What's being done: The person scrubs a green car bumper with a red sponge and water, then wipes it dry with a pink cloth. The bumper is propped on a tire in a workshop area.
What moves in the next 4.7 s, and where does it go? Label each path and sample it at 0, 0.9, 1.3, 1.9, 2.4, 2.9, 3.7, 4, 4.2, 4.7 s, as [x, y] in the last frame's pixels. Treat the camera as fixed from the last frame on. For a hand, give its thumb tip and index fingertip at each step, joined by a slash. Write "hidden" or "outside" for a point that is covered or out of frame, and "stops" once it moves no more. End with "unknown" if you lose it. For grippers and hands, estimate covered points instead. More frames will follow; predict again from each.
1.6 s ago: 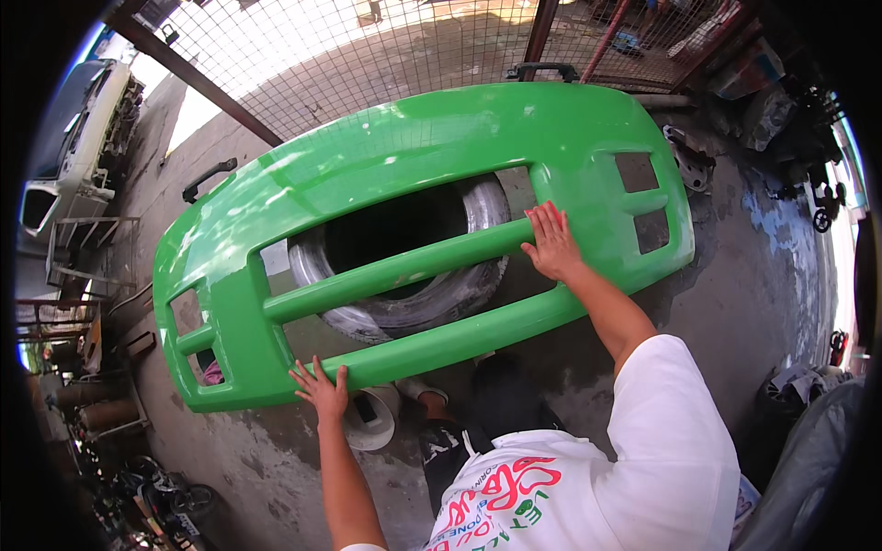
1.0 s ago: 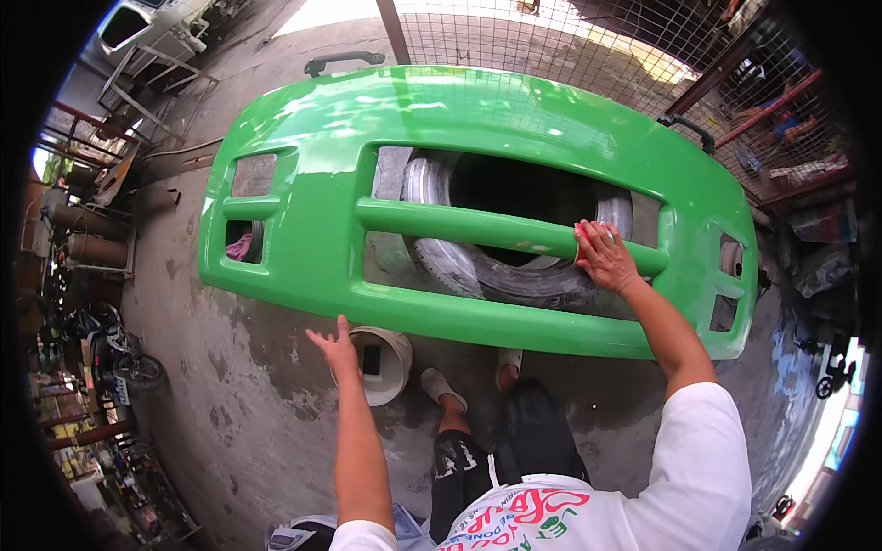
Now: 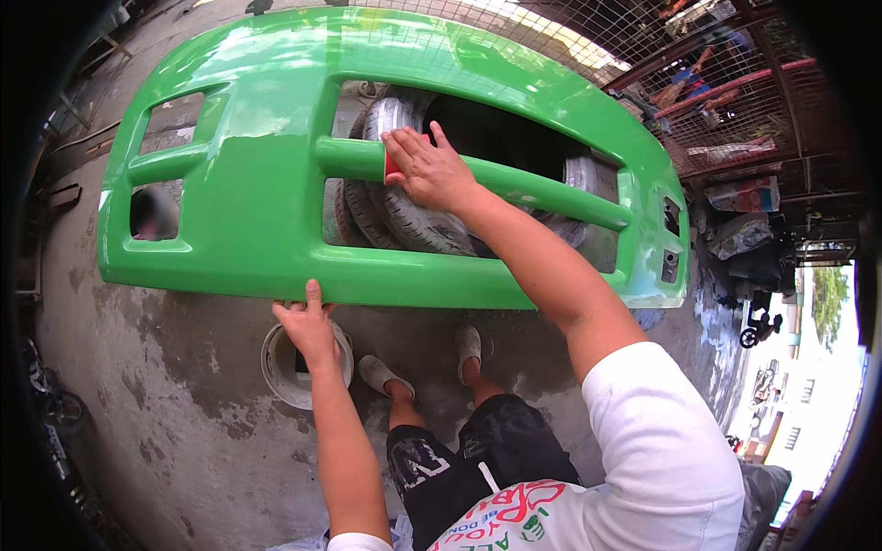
red sanding sponge with dark backing: [401, 157] [623, 214] [626, 186] [640, 230] [627, 222] [519, 281] [585, 298] [563, 302] [436, 265] [621, 296]
left hand: [310, 280]/[288, 282] [274, 293]/[265, 287] [283, 288]/[275, 283] [280, 294]/[271, 288] [288, 286]/[278, 281] [302, 283]/[284, 281] [284, 281]/[296, 272] [265, 289]/[279, 276] [255, 273]/[272, 263] [262, 283]/[280, 271]
right hand: [389, 179]/[388, 135] [620, 214]/[613, 202] [621, 190]/[617, 179] [636, 236]/[639, 213] [623, 233]/[622, 210] [504, 290]/[511, 263] [568, 314]/[581, 282] [543, 310]/[563, 282] [407, 304]/[424, 253] [599, 311]/[619, 280]

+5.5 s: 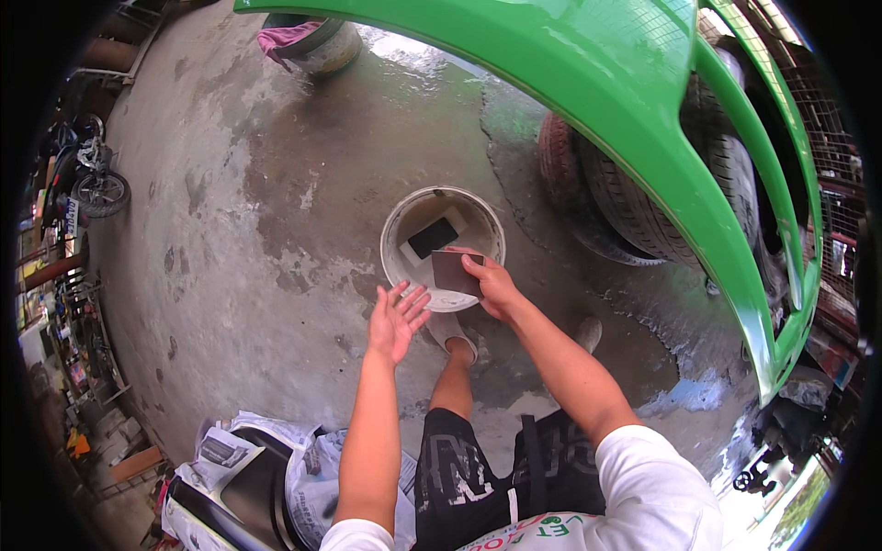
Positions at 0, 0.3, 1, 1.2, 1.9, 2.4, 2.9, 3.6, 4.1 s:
red sanding sponge with dark backing: [456, 271] [457, 274] [814, 315] [852, 263] [800, 261] [806, 285] [813, 267] [812, 222] [807, 235]
left hand: [377, 285]/[407, 282] [372, 309]/[390, 309] [784, 148]/[793, 197] [844, 240]/[846, 249] [788, 235]/[770, 232] [781, 235]/[768, 237] [778, 235]/[775, 237] stops
right hand: [461, 257]/[446, 248] [453, 263]/[458, 258] [814, 302]/[829, 257] [853, 283]/[853, 266] [793, 268]/[794, 250] [797, 296]/[804, 275] [809, 260]/[813, 255] [810, 212]/[811, 209] [805, 227]/[806, 221]

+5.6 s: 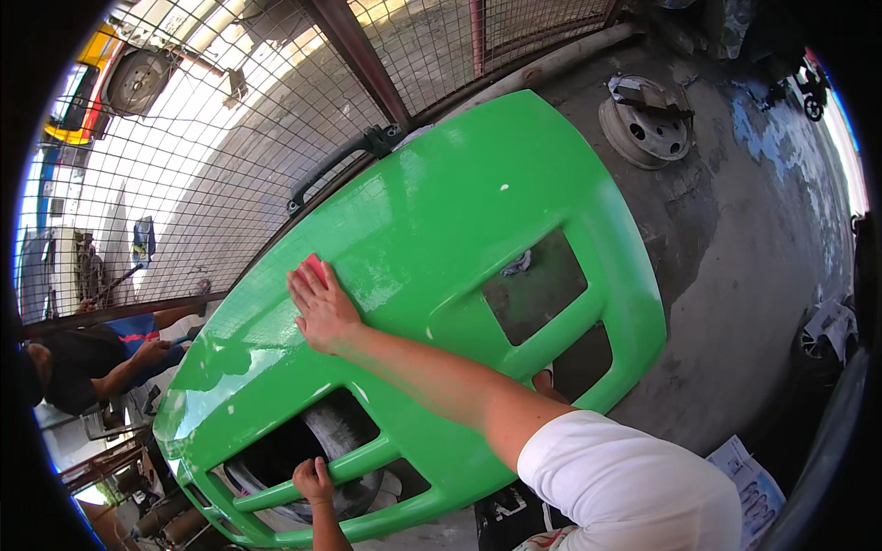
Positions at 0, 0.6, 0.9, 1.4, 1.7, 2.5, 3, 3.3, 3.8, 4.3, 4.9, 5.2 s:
red sanding sponge with dark backing: [311, 274] [582, 149] [510, 196] [456, 256] [582, 190] [621, 269] [619, 232] [611, 265] [619, 223] [606, 250] [620, 218] [598, 269]
left hand: [319, 458]/[316, 474] [314, 459]/[311, 476] [318, 457]/[315, 475] [319, 458]/[316, 475] [314, 454]/[310, 469] [313, 462]/[309, 476] [312, 458]/[309, 471] [315, 463]/[312, 476] [316, 446]/[309, 448] [315, 456]/[309, 462] [305, 456]/[305, 459] [534, 352]/[524, 328]
right hand: [303, 314]/[297, 276] [570, 152]/[574, 133] [476, 214]/[493, 178] [437, 297]/[432, 255] [552, 190]/[571, 168] [596, 288]/[614, 254] [596, 243]/[612, 213] [591, 281]/[602, 250] [591, 233]/[607, 210] [573, 260]/[597, 232] [586, 234]/[606, 203] [568, 309]/[582, 266]

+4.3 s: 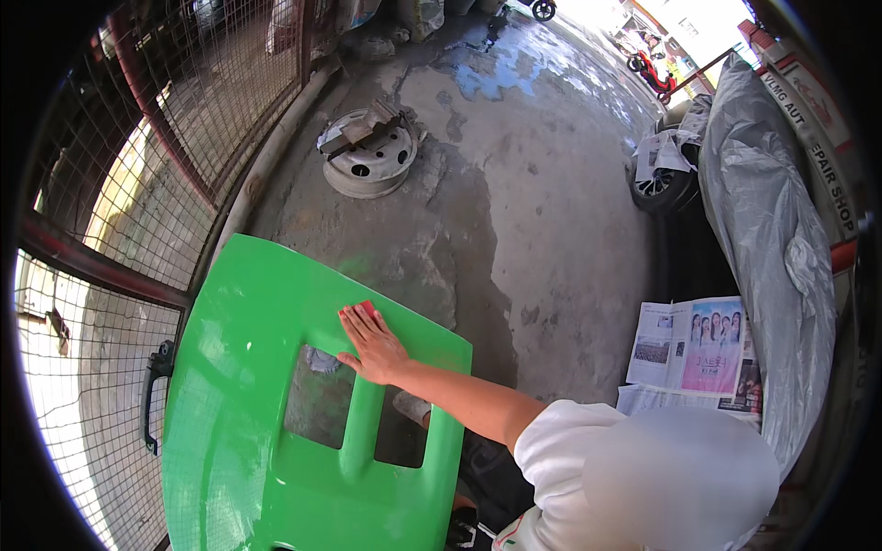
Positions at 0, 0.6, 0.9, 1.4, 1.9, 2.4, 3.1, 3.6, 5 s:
red sanding sponge with dark backing: [361, 318] [351, 286] [357, 345] [329, 325] [385, 351] [369, 365] [383, 395] [430, 379] [470, 337]
green car bumper: [292, 510] [292, 510] [292, 510] [292, 510] [292, 510] [292, 510] [292, 510] [292, 510] outside
left hand: outside outside [357, 441]/[334, 431] [379, 401]/[363, 416] [374, 403]/[360, 413] [309, 389]/[320, 389] [309, 396]/[353, 412] [328, 402]/[347, 417] [329, 412]/[338, 434]
right hand: [338, 349]/[345, 309] [332, 323]/[335, 282] [358, 391]/[344, 351] [354, 364]/[326, 347] [403, 388]/[376, 368] [367, 407]/[354, 370] [361, 421]/[383, 383] [430, 398]/[417, 375] [465, 340]/[466, 331]

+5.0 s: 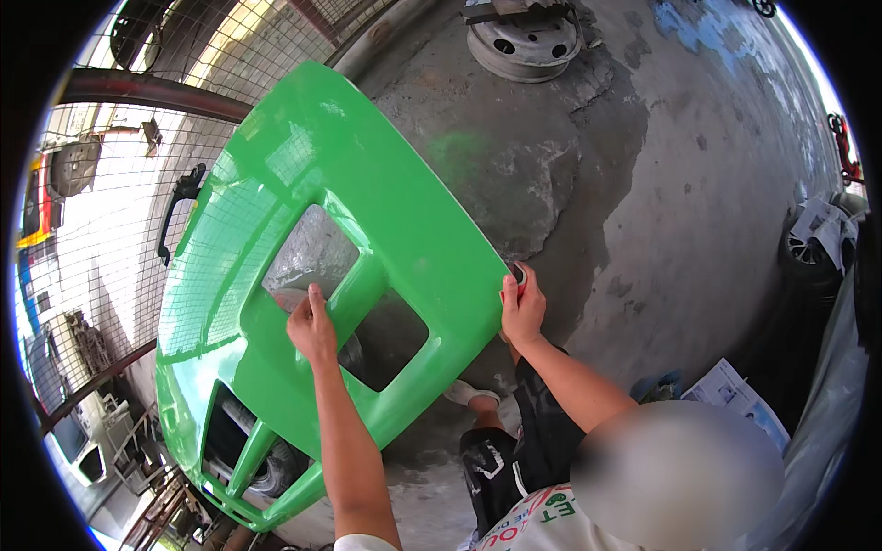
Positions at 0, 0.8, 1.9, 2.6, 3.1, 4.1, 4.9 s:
red sanding sponge with dark backing: [515, 275] [454, 321] [510, 279] [361, 376] [295, 368] [282, 318] [296, 282]
left hand: [314, 285]/[320, 308] [387, 377]/[372, 373] [399, 378]/[382, 372] [294, 424]/[305, 416] [294, 419]/[310, 417] [292, 425]/[307, 428] [311, 416]/[322, 417]
right hand: [505, 277]/[518, 266] [420, 349]/[421, 326] [499, 270]/[539, 261] [336, 387]/[366, 357] [293, 393]/[280, 356] [263, 331]/[268, 289] [276, 295]/[299, 259]

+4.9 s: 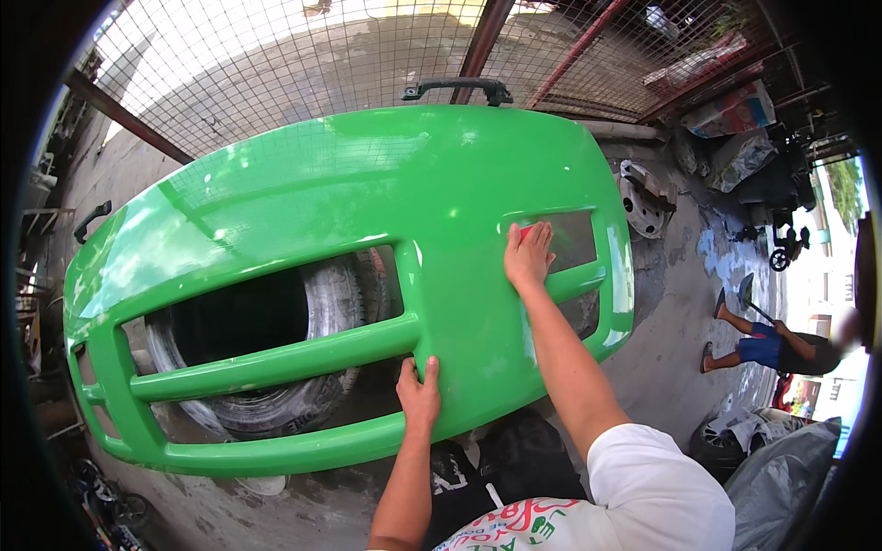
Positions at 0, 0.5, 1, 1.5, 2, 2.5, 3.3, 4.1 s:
red sanding sponge with dark backing: [529, 237] [409, 285] [403, 246] [404, 249] [359, 251] [351, 257] [397, 274] [382, 267]
left hand: [431, 358]/[424, 367] [407, 358]/[420, 363] [417, 347]/[420, 350] [431, 344]/[426, 348] [441, 348]/[425, 349] [443, 349]/[425, 355] [428, 344]/[420, 355] [407, 346]/[404, 362]
right hand: [508, 231]/[537, 226] [404, 303]/[391, 288] [399, 261]/[386, 247] [386, 236]/[380, 226] [352, 245]/[347, 241] [333, 261]/[326, 249] [389, 251]/[397, 244] [376, 241]/[379, 239]

